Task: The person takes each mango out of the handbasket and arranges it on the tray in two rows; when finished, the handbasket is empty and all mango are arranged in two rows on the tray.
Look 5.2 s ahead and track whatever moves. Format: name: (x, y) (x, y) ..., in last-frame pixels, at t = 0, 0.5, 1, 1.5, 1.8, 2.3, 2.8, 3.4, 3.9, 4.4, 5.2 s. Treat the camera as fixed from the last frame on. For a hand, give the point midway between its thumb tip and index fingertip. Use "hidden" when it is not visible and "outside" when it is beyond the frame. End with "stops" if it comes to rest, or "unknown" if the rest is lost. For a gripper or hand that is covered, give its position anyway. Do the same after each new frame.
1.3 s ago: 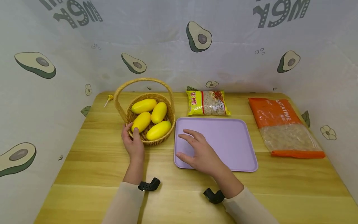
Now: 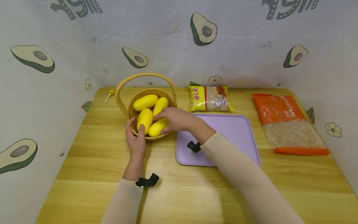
yellow mango: (159, 127) (159, 127) (158, 127) (159, 128) (158, 126) (159, 116) (166, 124) (186, 134) (200, 116) (195, 111) (187, 117)
right hand: (163, 127) (162, 128) (162, 129) (162, 129) (162, 125) (165, 111) (170, 118) (187, 130) (209, 109) (203, 105) (191, 107)

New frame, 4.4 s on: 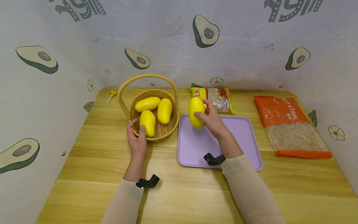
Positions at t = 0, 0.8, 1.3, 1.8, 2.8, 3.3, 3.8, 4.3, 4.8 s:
yellow mango: (197, 113) (188, 118) stops
right hand: (204, 106) (193, 109) (193, 108) (194, 109) (195, 109) (195, 113) (171, 125) (154, 115) (151, 113)

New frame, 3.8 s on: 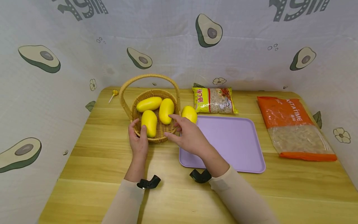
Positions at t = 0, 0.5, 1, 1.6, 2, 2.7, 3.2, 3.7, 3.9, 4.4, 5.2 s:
yellow mango: (149, 123) (149, 123) (149, 123) (149, 123) (149, 123) (149, 123) (155, 112) (165, 135) (176, 140) (202, 124) (226, 123)
right hand: (173, 125) (155, 115) (153, 114) (152, 114) (151, 115) (151, 116) (158, 109) (168, 133) (179, 137) (209, 119) (235, 115)

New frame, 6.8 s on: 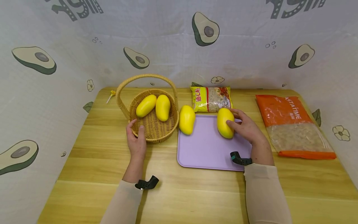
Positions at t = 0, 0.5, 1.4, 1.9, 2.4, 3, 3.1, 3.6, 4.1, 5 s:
right hand: (235, 114) (236, 115) (237, 113) (228, 113) (191, 133) (159, 117) (158, 113) (157, 106) (158, 102) (161, 103)

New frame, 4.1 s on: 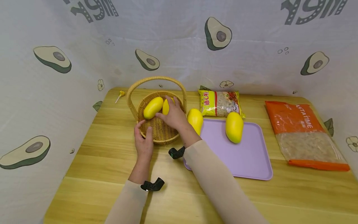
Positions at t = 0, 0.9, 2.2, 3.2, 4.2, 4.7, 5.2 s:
yellow mango: (168, 108) (168, 108) (167, 104) (186, 132) (196, 149) (193, 151) (193, 152)
right hand: (167, 104) (169, 106) (169, 102) (189, 130) (201, 143) (198, 146) (197, 147)

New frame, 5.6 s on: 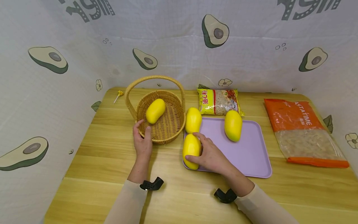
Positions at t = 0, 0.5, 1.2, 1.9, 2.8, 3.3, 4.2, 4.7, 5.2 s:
right hand: (196, 146) (196, 146) (197, 146) (198, 145) (190, 156) (161, 125) (158, 100) stops

